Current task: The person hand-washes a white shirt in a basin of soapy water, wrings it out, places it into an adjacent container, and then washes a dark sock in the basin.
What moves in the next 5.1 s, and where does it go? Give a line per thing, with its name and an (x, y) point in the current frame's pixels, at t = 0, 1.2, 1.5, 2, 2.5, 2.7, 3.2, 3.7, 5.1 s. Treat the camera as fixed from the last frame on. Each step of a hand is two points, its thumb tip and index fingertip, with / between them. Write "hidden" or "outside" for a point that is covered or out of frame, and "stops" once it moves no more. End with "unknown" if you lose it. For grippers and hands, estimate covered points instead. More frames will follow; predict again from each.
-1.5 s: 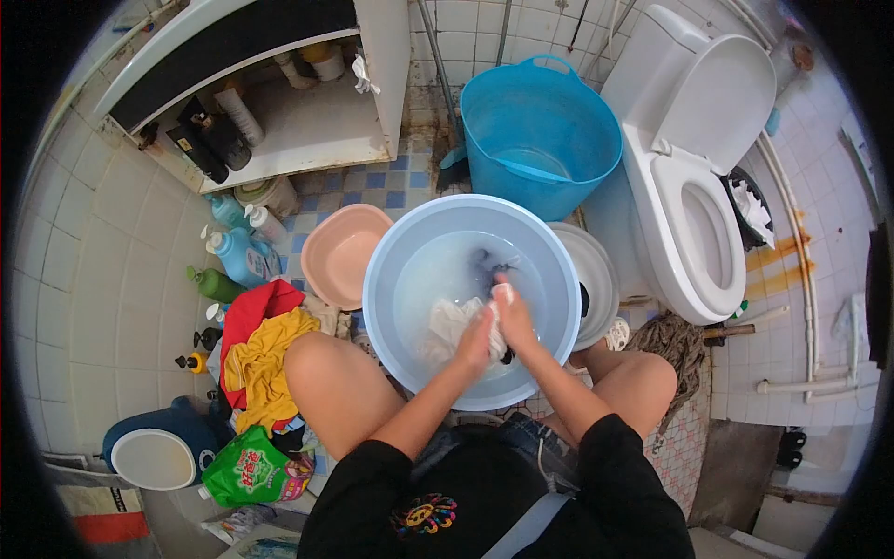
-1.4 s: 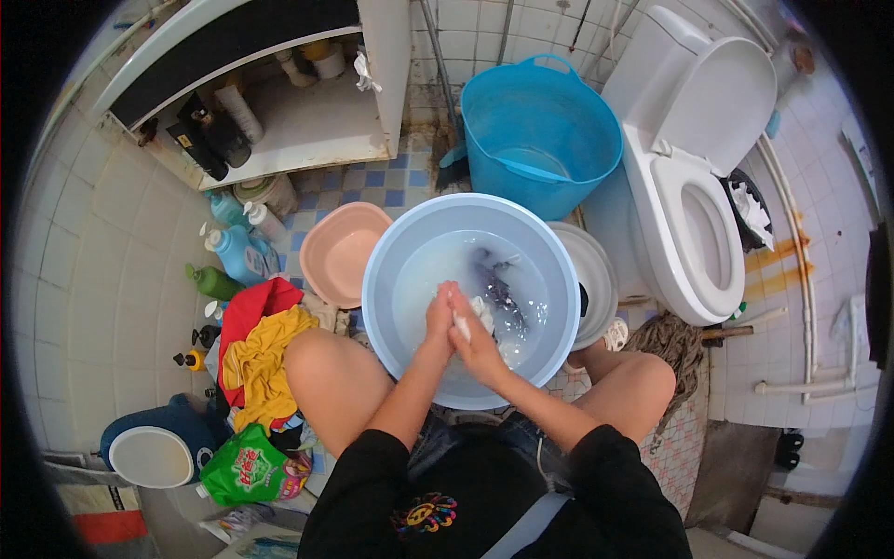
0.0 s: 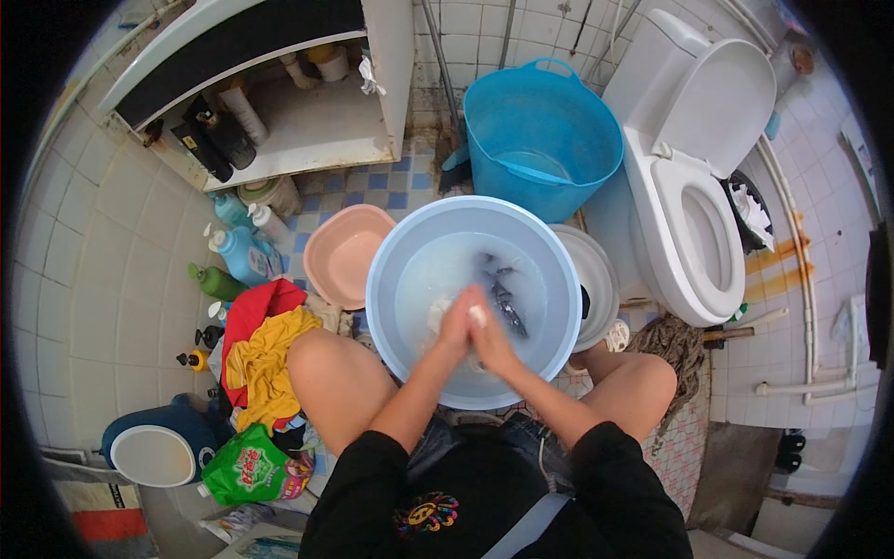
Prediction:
white shirt with black print: (461, 319) (488, 309) (483, 309) (469, 308) (463, 313) (468, 317) (476, 318) (490, 312) (492, 305)
left hand: (457, 289)/(469, 287) (457, 277)/(465, 280) (461, 277)/(470, 276) (453, 281)/(469, 280) (456, 277)/(470, 276) (481, 295)/(499, 288) (477, 289)/(496, 285) (470, 283)/(483, 291) (470, 272)/(480, 272)
right hand: (472, 319)/(477, 292) (519, 270)/(509, 279) (496, 288)/(501, 279) (464, 320)/(461, 297) (468, 317)/(469, 288) (498, 291)/(497, 277) (496, 298)/(495, 279) (527, 273)/(516, 271) (517, 281)/(525, 283)

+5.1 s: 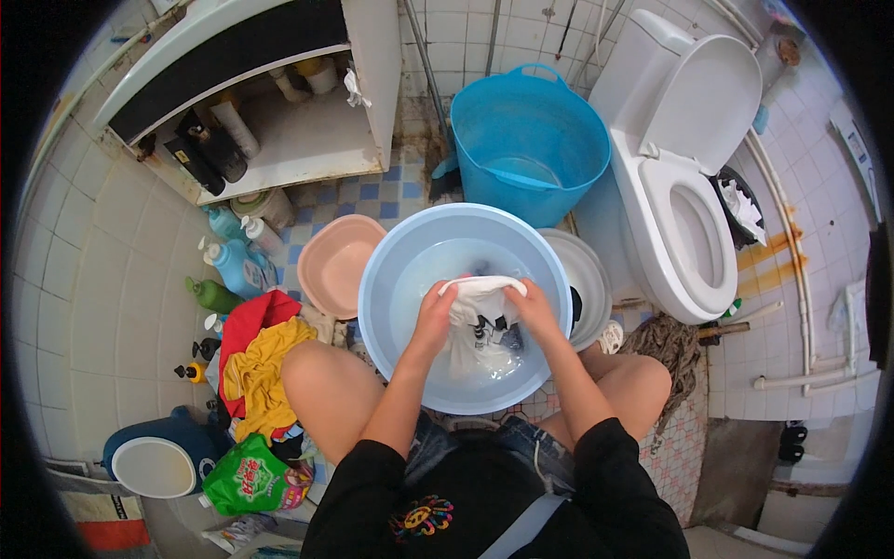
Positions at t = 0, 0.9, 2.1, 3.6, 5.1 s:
white shirt with black print: (481, 316) (457, 312) (464, 325) (463, 316) (459, 315)
left hand: (456, 284)/(467, 284) (462, 297)/(476, 295) (436, 292)/(451, 290) (408, 276)/(427, 278) (470, 306)/(486, 301)
right hand: (505, 291)/(512, 292) (475, 315)/(476, 288) (450, 336)/(449, 307) (488, 300)/(493, 294) (480, 302)/(483, 281)

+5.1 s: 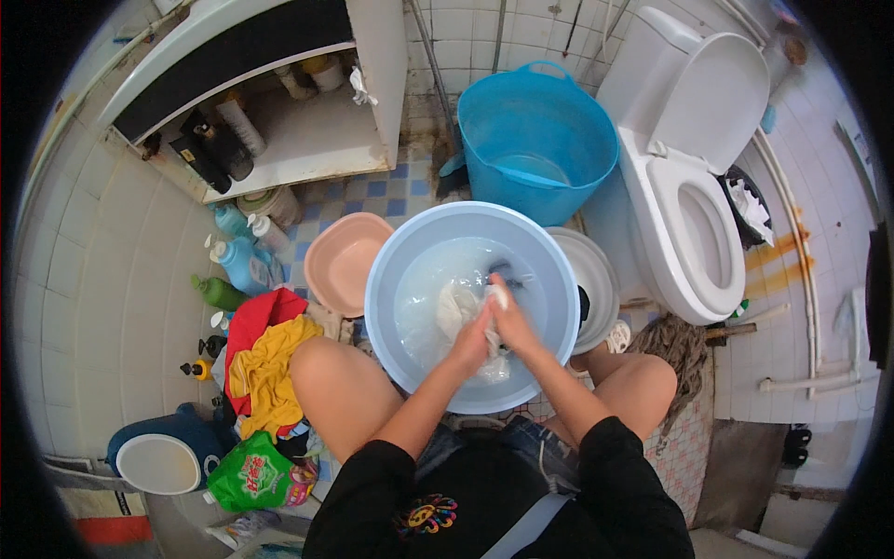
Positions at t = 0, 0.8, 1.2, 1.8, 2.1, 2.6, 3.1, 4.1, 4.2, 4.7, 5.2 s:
white shirt with black print: (468, 313) (492, 321) (495, 313) (489, 318) (476, 315) (488, 320) (493, 319) (489, 314) (470, 318) (475, 318) (481, 313)
left hand: (478, 305)/(495, 299) (481, 304)/(498, 306) (485, 300)/(483, 300) (489, 319)/(494, 317) (472, 306)/(482, 301) (481, 309)/(495, 302) (485, 312)/(503, 312) (472, 303)/(492, 302) (460, 297)/(481, 296) (462, 302)/(476, 295) (474, 307)/(492, 303)
right hand: (489, 300)/(492, 280) (513, 288)/(510, 279) (529, 273)/(511, 275) (498, 302)/(504, 279) (481, 313)/(481, 292) (500, 296)/(500, 281) (512, 294)/(508, 286) (506, 290)/(502, 280) (479, 311)/(478, 291) (476, 313)/(473, 286) (492, 303)/(494, 280)

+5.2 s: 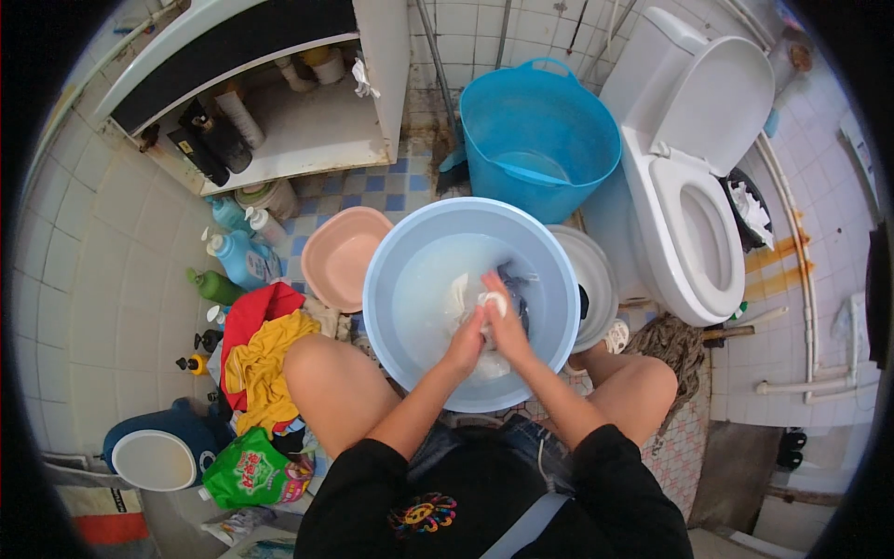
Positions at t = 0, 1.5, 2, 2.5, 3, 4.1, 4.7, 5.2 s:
left hand: (471, 305)/(489, 301) (480, 316)/(476, 299) (438, 301)/(433, 295) (451, 306)/(442, 302) (452, 287)/(458, 274) (488, 314)/(493, 302) (440, 293)/(451, 287) (452, 299)/(470, 295)
right hand: (490, 300)/(491, 277) (492, 308)/(489, 303) (505, 317)/(516, 310) (520, 307)/(523, 299) (467, 315)/(467, 282) (500, 293)/(506, 273) (450, 336)/(450, 302) (459, 326)/(462, 293)

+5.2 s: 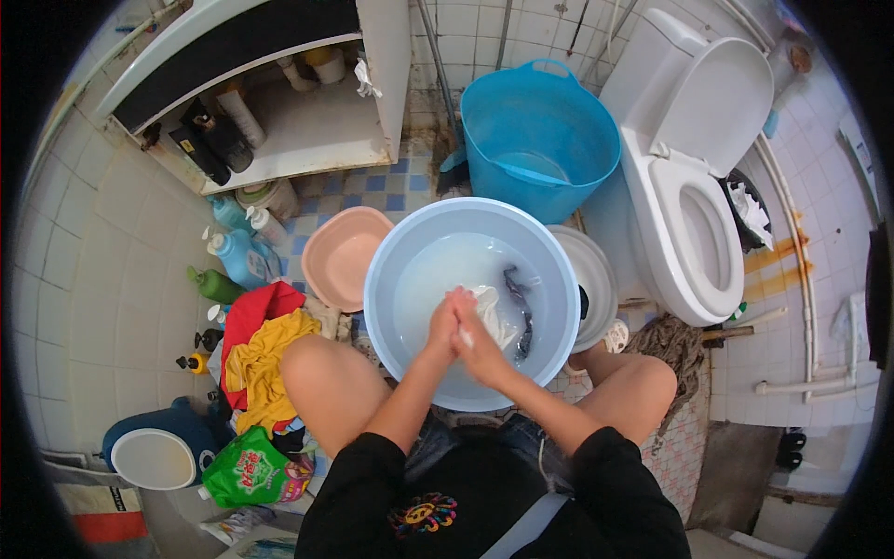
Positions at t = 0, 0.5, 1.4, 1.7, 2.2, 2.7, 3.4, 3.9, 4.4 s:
left hand: (460, 296)/(478, 294) (455, 282)/(473, 285) (477, 300)/(470, 300) (458, 280)/(454, 281) (473, 313)/(479, 300) (467, 292)/(466, 300) (505, 312)/(505, 300) (483, 304)/(487, 301) (457, 287)/(472, 287)
right hand: (467, 323)/(471, 291) (522, 279)/(519, 280) (536, 288)/(541, 274) (534, 293)/(539, 288) (545, 285)/(539, 271) (527, 300)/(526, 300) (515, 296)/(517, 273) (496, 307)/(494, 286) (510, 289)/(499, 283)

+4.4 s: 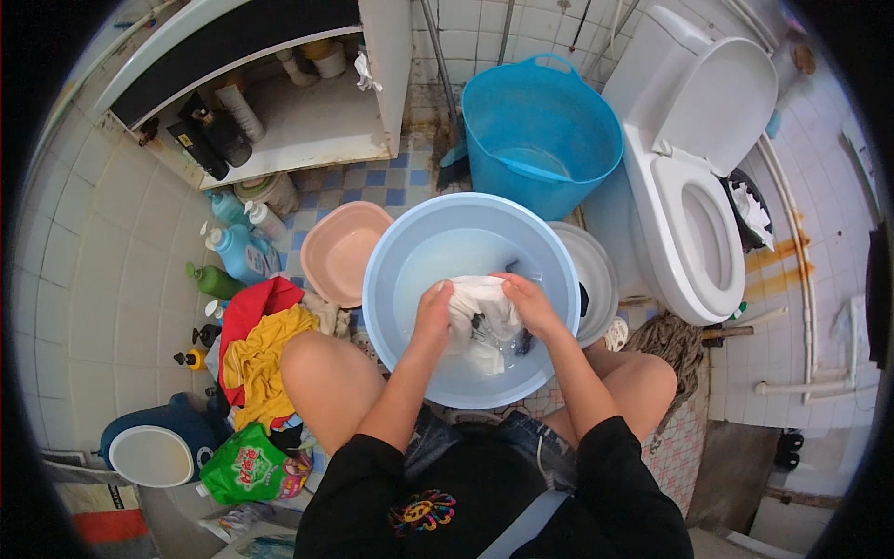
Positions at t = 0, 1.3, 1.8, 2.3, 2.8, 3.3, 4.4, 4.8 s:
white shirt with black print: (479, 312) (479, 312) (501, 306) (497, 304) (483, 310) (485, 310) (509, 306) (503, 306)
left hand: (453, 285)/(468, 284) (488, 311)/(495, 304) (485, 298)/(494, 294) (470, 277)/(475, 281) (492, 311)/(499, 299) (481, 312)/(486, 298) (484, 307)/(493, 299) (475, 291)/(482, 291)
right hand: (506, 286)/(495, 280) (503, 288)/(504, 268) (534, 268)/(521, 264) (531, 267)/(515, 267) (514, 287)/(518, 264) (505, 290)/(503, 275) (532, 270)/(518, 266) (549, 259)/(525, 259)

